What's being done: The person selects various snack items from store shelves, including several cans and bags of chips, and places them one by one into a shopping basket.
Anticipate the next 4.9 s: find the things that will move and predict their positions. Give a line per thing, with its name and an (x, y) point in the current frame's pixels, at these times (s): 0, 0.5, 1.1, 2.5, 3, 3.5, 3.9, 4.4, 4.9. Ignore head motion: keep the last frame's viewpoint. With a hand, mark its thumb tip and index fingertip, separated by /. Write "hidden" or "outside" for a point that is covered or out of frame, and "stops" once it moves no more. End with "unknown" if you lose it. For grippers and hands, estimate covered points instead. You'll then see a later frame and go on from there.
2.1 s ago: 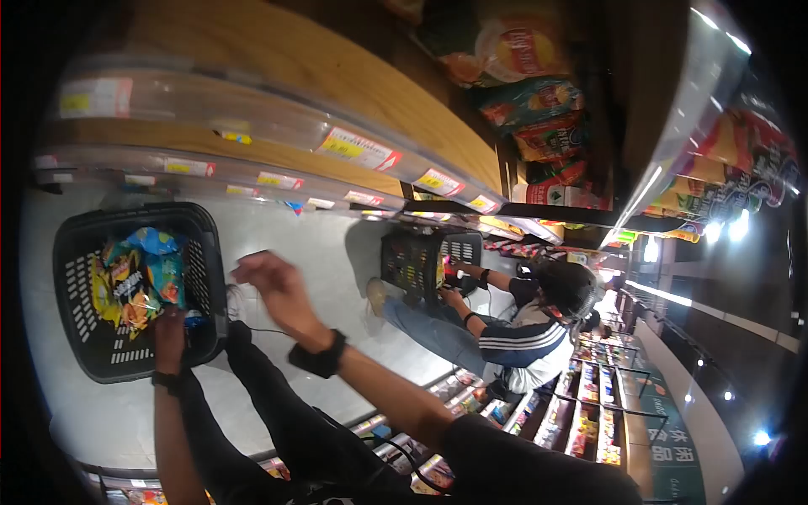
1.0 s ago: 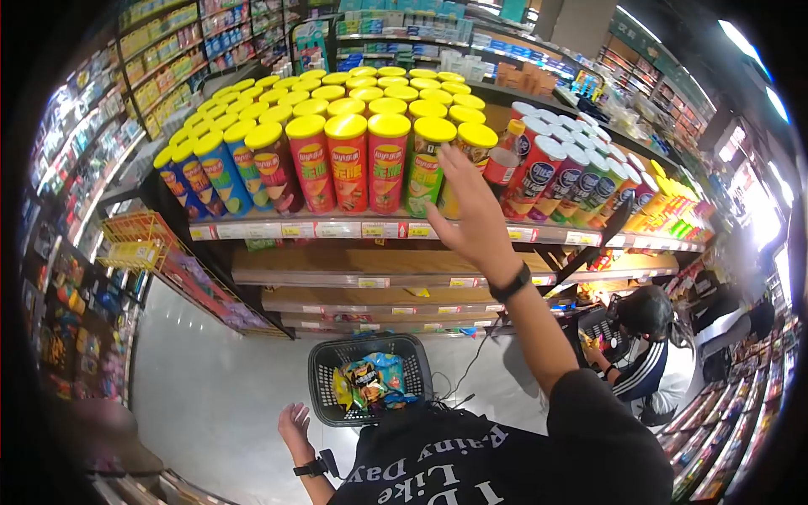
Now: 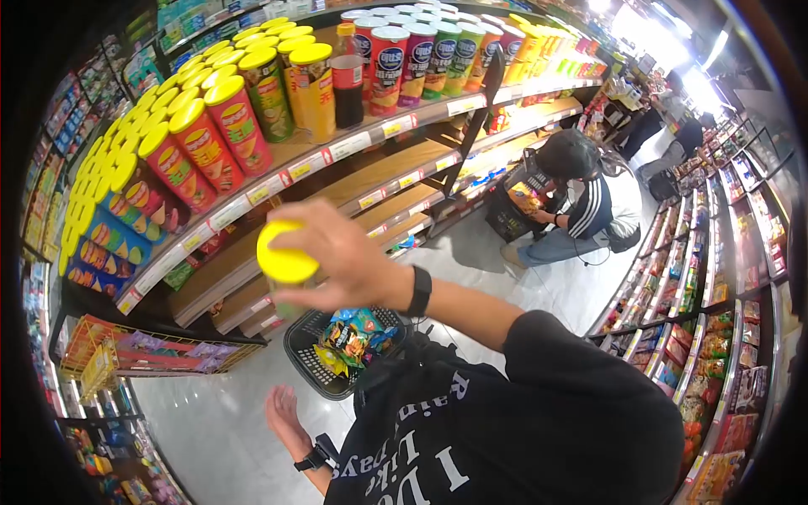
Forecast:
green Lay's chip can: (287, 268) (372, 317) (378, 283) (342, 312) (349, 308) stops
yellow Lay's chip can: (314, 92) (314, 92) (314, 92) (314, 92) (314, 92) (314, 92) (307, 84) (319, 154) (377, 251)
left hand: (268, 399)/(274, 386) (371, 337)/(367, 315) (359, 280)/(391, 271) (346, 371)/(342, 371) (346, 361)/(342, 361) (346, 337)/(340, 337) (331, 344)/(325, 341) (316, 320)/(310, 311) (366, 279)/(398, 274)
right hand: (287, 294)/(280, 243) (344, 263)/(343, 257) (357, 220)/(349, 228) (353, 316)/(347, 303) (363, 302)/(365, 308) (326, 187)/(315, 159) (303, 92)/(307, 55) (326, 166)/(352, 103) (376, 194)/(373, 171)

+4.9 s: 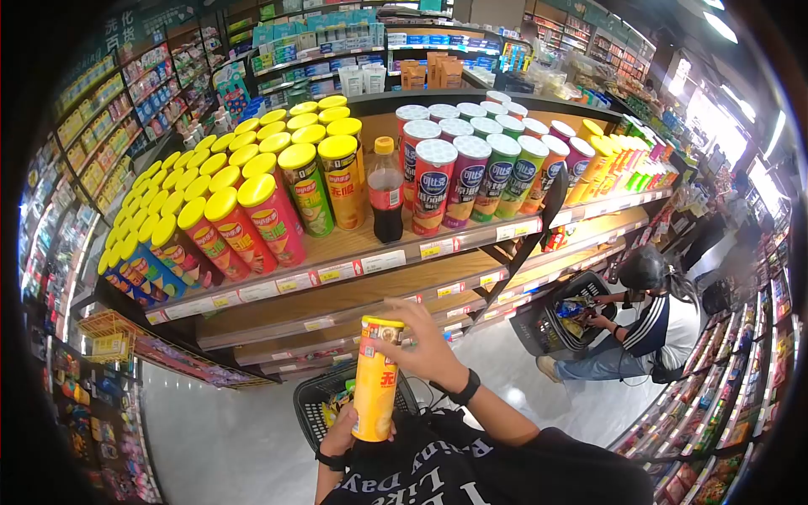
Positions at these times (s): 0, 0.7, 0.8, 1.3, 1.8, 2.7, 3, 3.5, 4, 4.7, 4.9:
yellow Lay's chip can: (376, 379) (326, 346) (310, 347) (317, 356) (310, 378) (380, 406) (385, 404) (382, 406) (389, 410) stops
left hand: (351, 410)/(389, 405) (294, 406)/(340, 364) (259, 407)/(325, 361) (281, 403)/(327, 361) (287, 394)/(355, 386) (378, 409)/(379, 407) (388, 412)/(381, 409) (384, 412)/(375, 408) (353, 425)/(350, 430) (439, 496)/(438, 491) outside/(477, 501)
right hand: (378, 342)/(383, 315) (305, 278)/(297, 264) (294, 275)/(285, 265) (291, 285)/(285, 282) (309, 275)/(275, 290) (394, 383)/(392, 377) (410, 393)/(410, 391) (475, 454)/(473, 456) outside outside outside

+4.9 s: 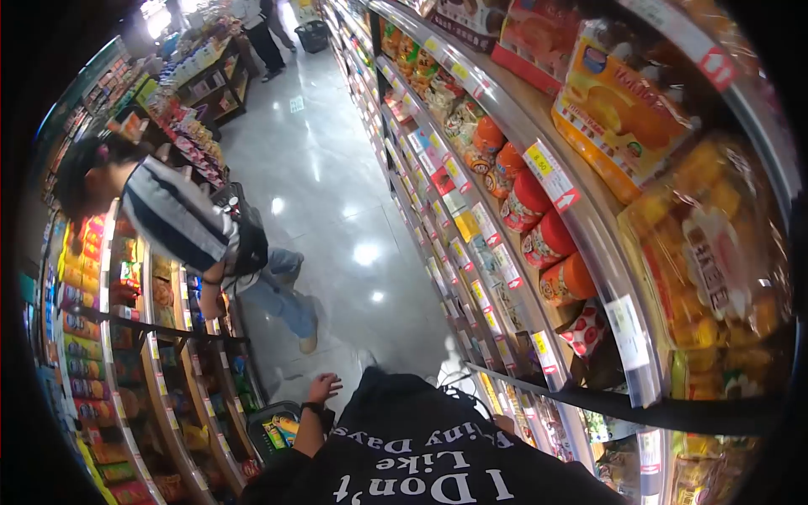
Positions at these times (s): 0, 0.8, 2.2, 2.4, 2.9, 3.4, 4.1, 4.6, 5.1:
left hand: (333, 374)/(334, 375) (300, 219)/(303, 225) (214, 206)/(221, 211) (215, 203)/(222, 207) (231, 215)/(234, 215) (242, 230)/(244, 229) (241, 234)/(242, 234) (212, 218)/(221, 229) (224, 224)/(229, 225)
right hand: (487, 420)/(485, 416) (445, 322)/(444, 325) (305, 120)/(307, 124) (265, 110)/(269, 114) (208, 146)/(211, 148) (216, 206)/(210, 215) (227, 233)/(219, 241) (221, 215)/(210, 225) (218, 218)/(209, 229)

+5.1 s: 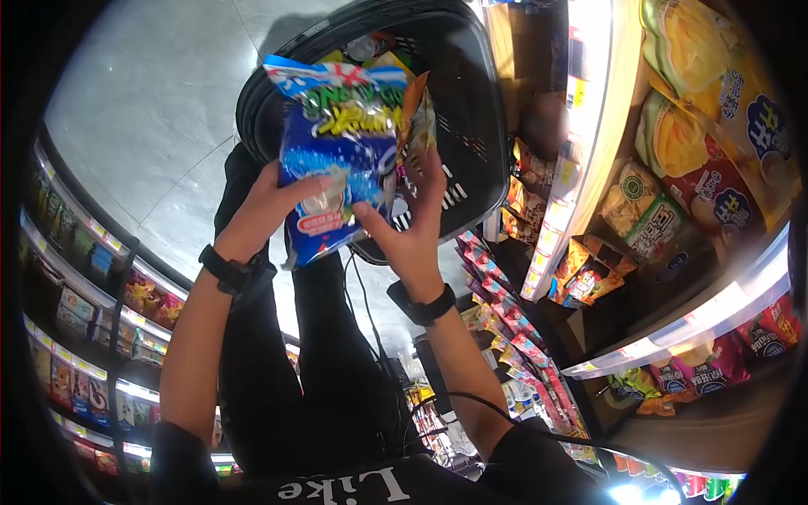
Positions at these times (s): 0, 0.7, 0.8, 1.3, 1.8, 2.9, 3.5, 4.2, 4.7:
blue snack bag: (336, 158) (501, 102) (500, 93) (539, 53) (532, 44) (532, 65) hidden hidden hidden
pale green fries snack bag: (348, 128) (348, 128) (348, 128) (348, 128) (348, 128) (369, 148) (401, 168) (451, 144) outside
left hand: (323, 178)/(322, 165) (411, 53)/(406, 63) (388, 53)/(386, 55) (348, 65)/(357, 63) (348, 67)/(355, 65) (360, 168)/(380, 156) (386, 174)/(403, 174) (463, 145)/(451, 124) unknown
right hand: (355, 209)/(430, 148) (543, 97)/(540, 94) (541, 90)/(538, 88) (555, 53)/(535, 44) (528, 65)/(525, 66) (391, 256)/(408, 212) (469, 299)/(513, 256) (484, 221)/(494, 162) outside

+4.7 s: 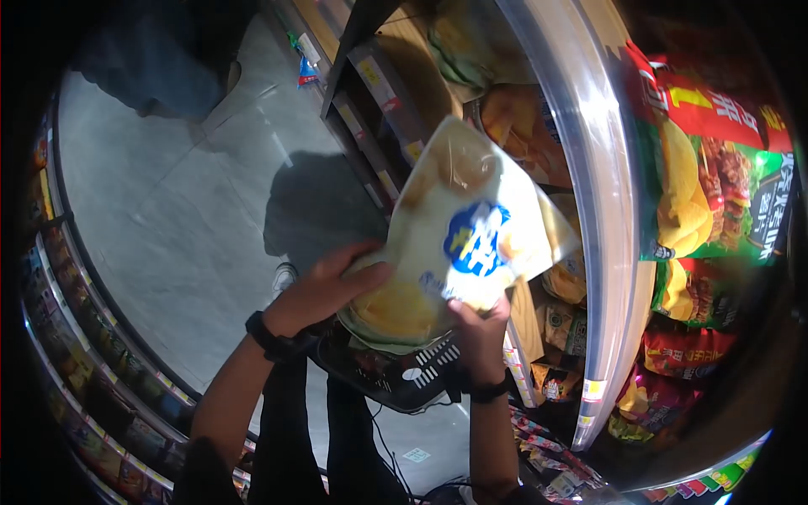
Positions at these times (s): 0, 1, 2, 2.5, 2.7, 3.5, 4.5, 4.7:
pale green fries snack bag: (448, 240) (486, 325) (442, 242) (452, 32) (441, 23) (462, 52) hidden hidden
left hand: (385, 269)/(389, 255) (404, 300)/(407, 288) (395, 219)/(396, 154) (455, 116)/(428, 21) (479, 85)/(450, 11) (449, 137)/(439, 83) (366, 352)/(361, 338) (393, 370)/(391, 362)
right hand: (451, 301)/(461, 278) (491, 327)/(495, 307) (460, 258)/(511, 226) (448, 120)/(453, 111) (460, 94)/(470, 86) (462, 77)/(482, 70) (374, 341)/(401, 329) (388, 341)/(398, 332)

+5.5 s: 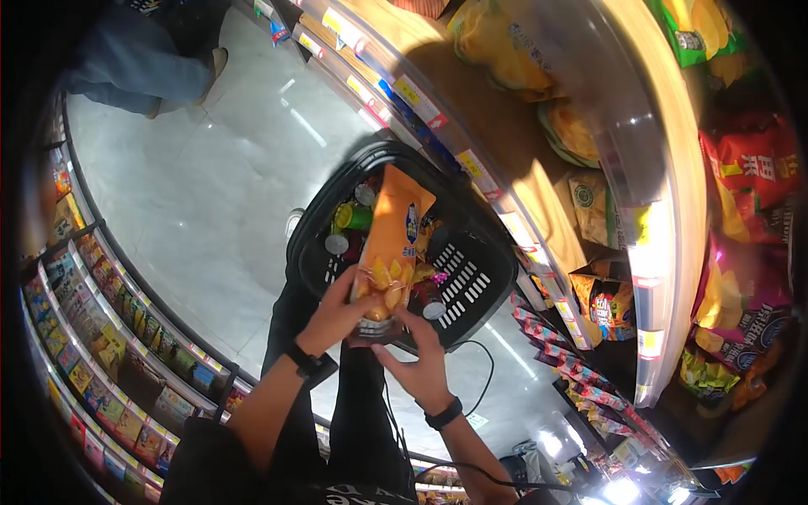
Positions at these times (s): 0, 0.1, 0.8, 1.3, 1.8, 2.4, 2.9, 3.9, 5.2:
orange potato wedge snack bag: (391, 252) (384, 249) (452, 123) outside outside hidden hidden (406, 10) hidden
yellow fries snack bag: (381, 242) (381, 242) (381, 242) (381, 242) (381, 242) (381, 242) (392, 234) (363, 242) (533, 117)
left hand: (379, 298)/(377, 273) (363, 295)/(364, 275) (301, 143)/(298, 128) (388, 66)/(373, 21) (385, 28)/outside (331, 92)/(325, 73) (289, 271)/(282, 256) (378, 324)/(353, 267) (483, 229)/(497, 146)
right hand: (381, 346)/(404, 308) (392, 330)/(421, 291) (423, 199)/(433, 171) (436, 30)/(450, 14) (405, 5)/outside (379, 141)/(400, 130) (361, 256)/(389, 255) (377, 359)/(403, 313) (557, 139)/(566, 133)

